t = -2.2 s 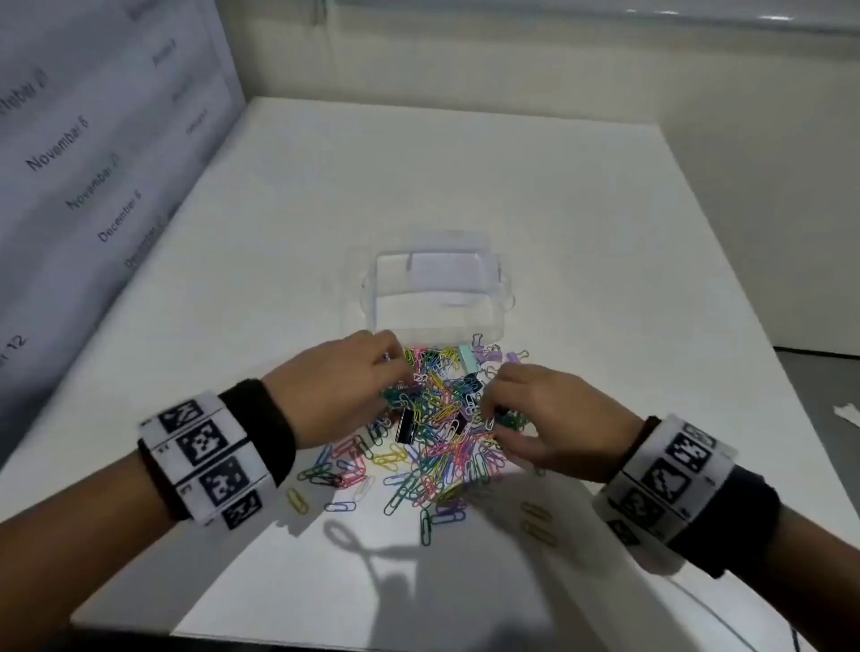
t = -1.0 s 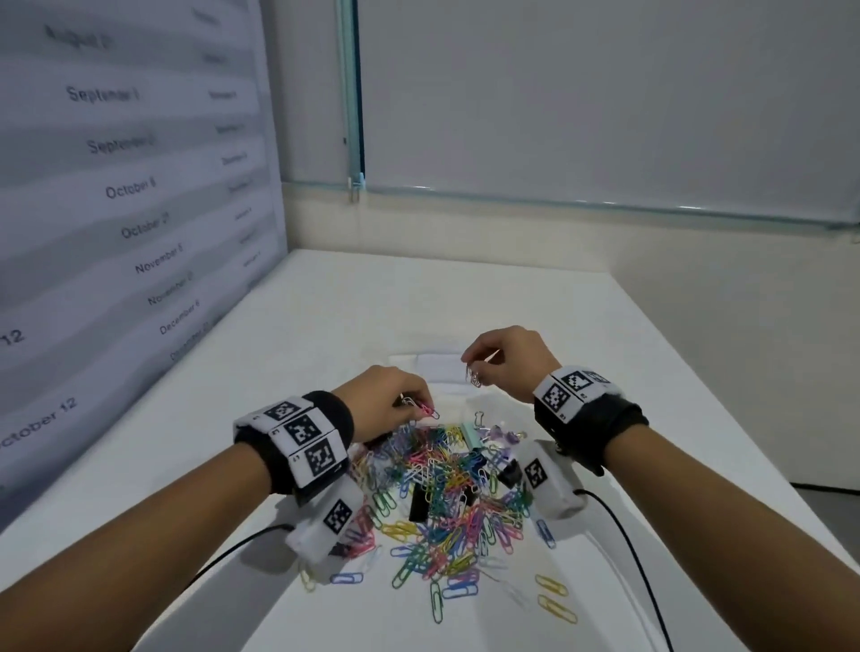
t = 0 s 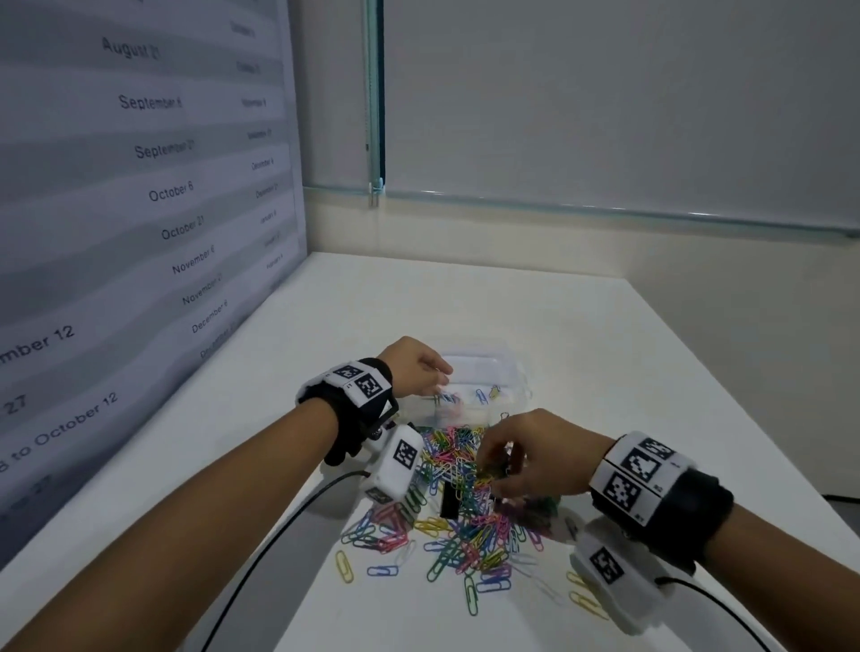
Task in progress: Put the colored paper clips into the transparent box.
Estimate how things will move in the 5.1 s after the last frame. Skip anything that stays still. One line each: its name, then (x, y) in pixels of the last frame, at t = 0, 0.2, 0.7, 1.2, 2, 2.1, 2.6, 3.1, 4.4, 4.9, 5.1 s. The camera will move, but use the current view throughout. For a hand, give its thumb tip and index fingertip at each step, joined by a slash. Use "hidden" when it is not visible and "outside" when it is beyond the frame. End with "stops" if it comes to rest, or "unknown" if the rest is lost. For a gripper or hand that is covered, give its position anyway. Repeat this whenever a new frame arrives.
left hand: (440, 380)/(447, 374) (446, 378)/(458, 376) (452, 480)/(477, 450) (461, 442)/(465, 438) (445, 373)/(466, 367) (457, 390)/(475, 386) (457, 488)/(479, 448) (448, 444)/(467, 448) (426, 493)/(441, 462) (441, 500)/(452, 469) (431, 469)/(445, 476)
right hand: (488, 490)/(477, 466) (508, 530)/(486, 470) (511, 508)/(496, 488) (524, 452)/(512, 453) (502, 378)/(494, 382) (505, 405)/(498, 404) (509, 528)/(493, 477) (524, 456)/(513, 450) (492, 454)/(483, 436) (478, 493)/(466, 478) (490, 456)/(478, 457)

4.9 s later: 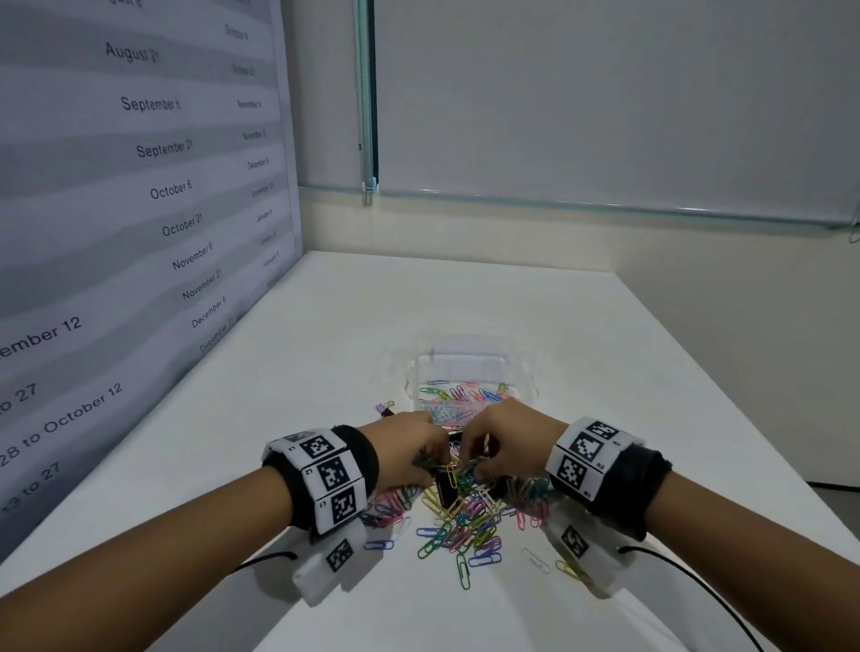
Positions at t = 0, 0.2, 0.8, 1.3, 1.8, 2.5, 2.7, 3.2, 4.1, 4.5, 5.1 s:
large black binder clip: (446, 489) (446, 489) (446, 489) (446, 489) (426, 480) (413, 498) (413, 498) (413, 498) (413, 497) (424, 486) (375, 451)
bunch of colored paper clips: hidden hidden hidden hidden (487, 465) (501, 366) (500, 369) hidden hidden hidden hidden
left hand: (434, 480)/(445, 453) (425, 452)/(439, 459) (432, 366)/(447, 366) (471, 438)/(473, 428) (434, 503)/(447, 479) (460, 470)/(467, 463) (456, 459)/(462, 461) (455, 367)/(460, 369) (425, 528)/(437, 487) (436, 506)/(445, 476) (380, 470)/(393, 450)
right hand: (470, 473)/(459, 460) (481, 438)/(469, 440) (498, 360)/(484, 362) (494, 471)/(482, 441) (482, 475)/(483, 463) (506, 359)/(499, 361) (506, 358)/(499, 359) (494, 403)/(486, 404) (471, 487)/(464, 483) (483, 435)/(472, 440) (464, 488)/(461, 475)

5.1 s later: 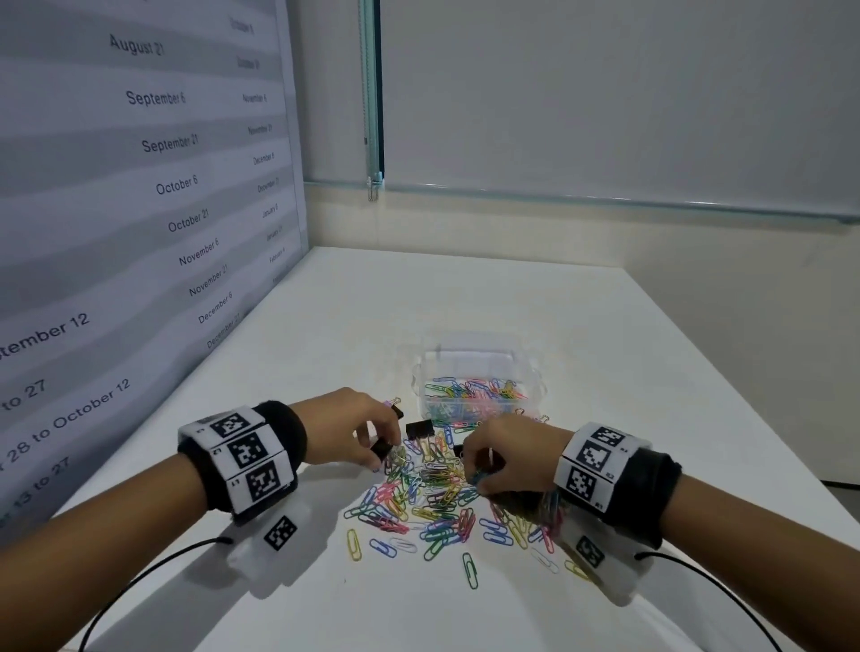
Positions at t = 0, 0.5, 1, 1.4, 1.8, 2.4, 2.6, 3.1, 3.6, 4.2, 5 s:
left hand: (386, 467)/(400, 447) (430, 476)/(443, 443) (448, 511)/(458, 456) (450, 474)/(461, 461) (440, 424)/(451, 428) (441, 368)/(455, 359) (441, 374)/(454, 364) (404, 527)/(431, 440) (435, 510)/(442, 473) (427, 404)/(441, 415) (413, 442)/(437, 430)
right hand: (471, 486)/(468, 472) (496, 370)/(487, 373) (475, 413)/(474, 406) (476, 517)/(465, 465) (494, 452)/(482, 459) (481, 484)/(477, 477) (496, 447)/(482, 446) (499, 378)/(491, 375) (458, 526)/(451, 481) (487, 420)/(479, 418) (484, 463)/(442, 460)

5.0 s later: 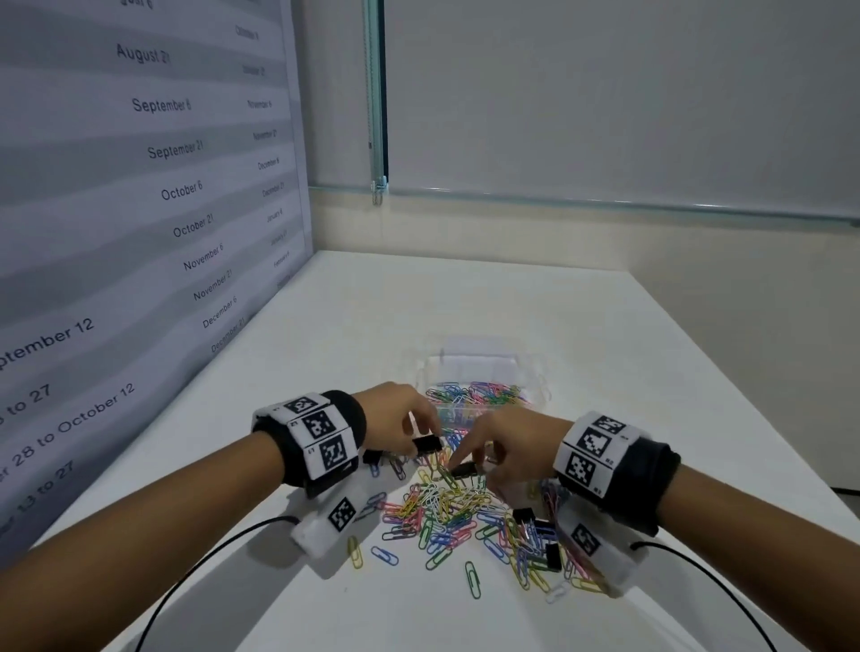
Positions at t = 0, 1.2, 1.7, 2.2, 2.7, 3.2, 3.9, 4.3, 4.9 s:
large black binder clip: (427, 444) (337, 430) stops
small black binder clip: (464, 470) (552, 467) hidden hidden hidden hidden hidden hidden hidden
bunch of colored paper clips: hidden hidden hidden hidden hidden hidden (438, 484) (425, 477) (440, 370)
left hand: (416, 448)/(440, 435) (344, 437)/(349, 422) (419, 554)/(434, 488) (437, 490)/(451, 484) (434, 400)/(450, 406) (445, 380)/(462, 376) (446, 529)/(459, 479) (434, 483)/(434, 473) (443, 376)/(441, 379)
right hand: (488, 469)/(445, 467) (554, 477)/(539, 454) (471, 542)/(455, 482) (487, 471)/(481, 472) (468, 497)/(466, 485) (480, 427)/(468, 424) (466, 436)/(451, 431) (461, 463)/(456, 462) (468, 478)/(462, 471)

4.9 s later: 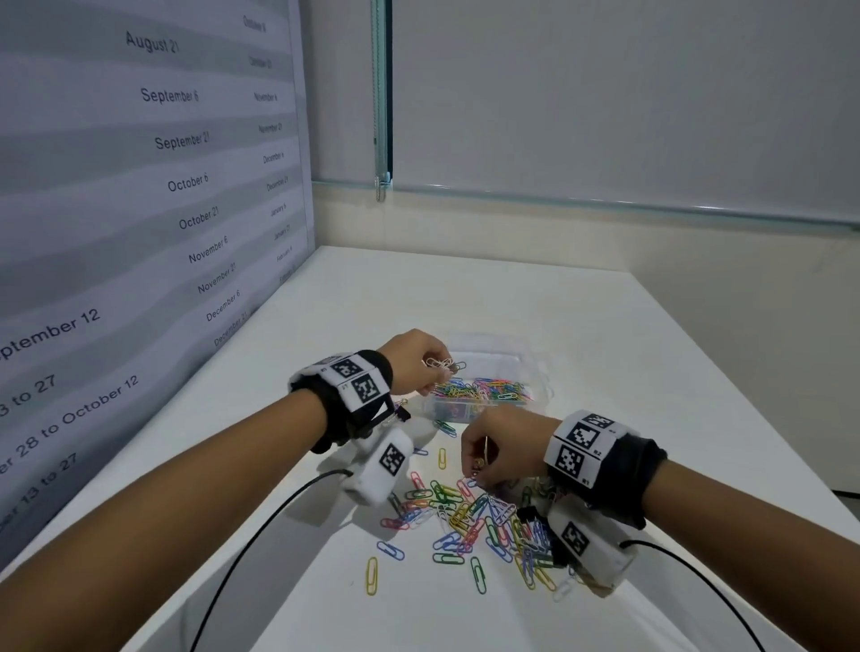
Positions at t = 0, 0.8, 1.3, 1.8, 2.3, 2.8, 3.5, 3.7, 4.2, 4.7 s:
large black binder clip: (375, 443) (375, 443) (375, 443) (375, 443) (375, 443) (375, 443) (375, 443) (375, 443) (371, 450) (348, 422)
left hand: (448, 373)/(446, 376) (427, 404)/(439, 406) (429, 439)/(445, 431) (437, 464)/(449, 456) (444, 501)/(445, 482) (443, 398)/(445, 400) (421, 361)/(448, 352) (392, 395)/(408, 391) (374, 465)/(382, 436) (351, 433)/(354, 419)
right hand: (473, 475)/(466, 467) (493, 382)/(479, 385) (473, 440)/(461, 449) (471, 465)/(453, 459) (472, 500)/(468, 486) (498, 386)/(492, 388) (481, 428)/(477, 434) (469, 437)/(463, 444) (400, 436)/(383, 429) (438, 447)/(426, 458)

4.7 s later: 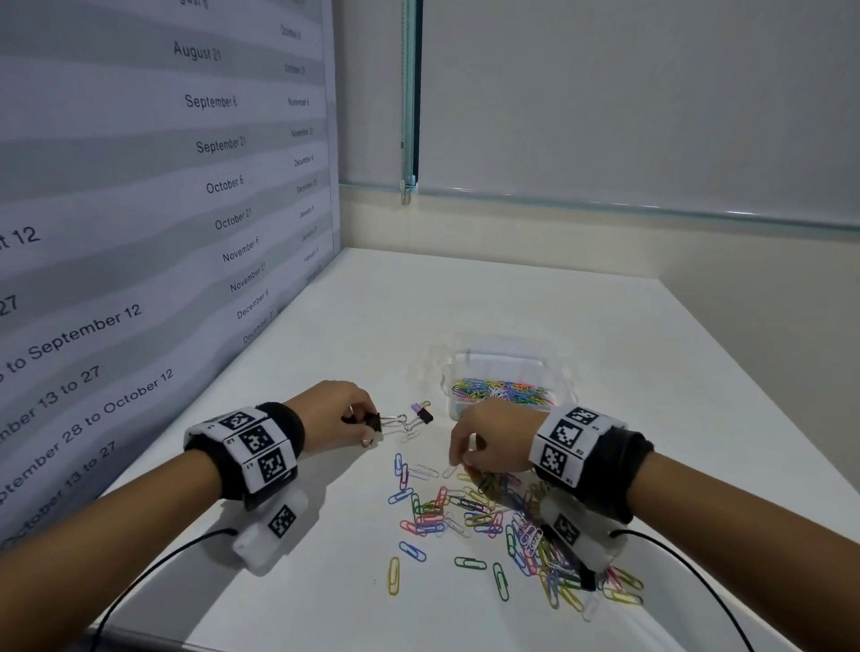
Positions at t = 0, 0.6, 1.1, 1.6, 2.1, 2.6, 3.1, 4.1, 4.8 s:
left hand: (374, 433)/(378, 419) (401, 484)/(409, 445) (449, 505)/(463, 466) (477, 499)/(479, 476) (478, 412)/(480, 409) (469, 369)/(490, 376) (482, 531)/(479, 459) (475, 474)/(474, 470) (487, 361)/(493, 362)
right hand: (461, 450)/(448, 460) (449, 485)/(428, 484) (505, 524)/(478, 463) (518, 440)/(512, 441) (524, 401)/(516, 402) (499, 529)/(488, 480) (522, 442)/(514, 443) (517, 515)/(506, 502) (532, 363)/(510, 371)

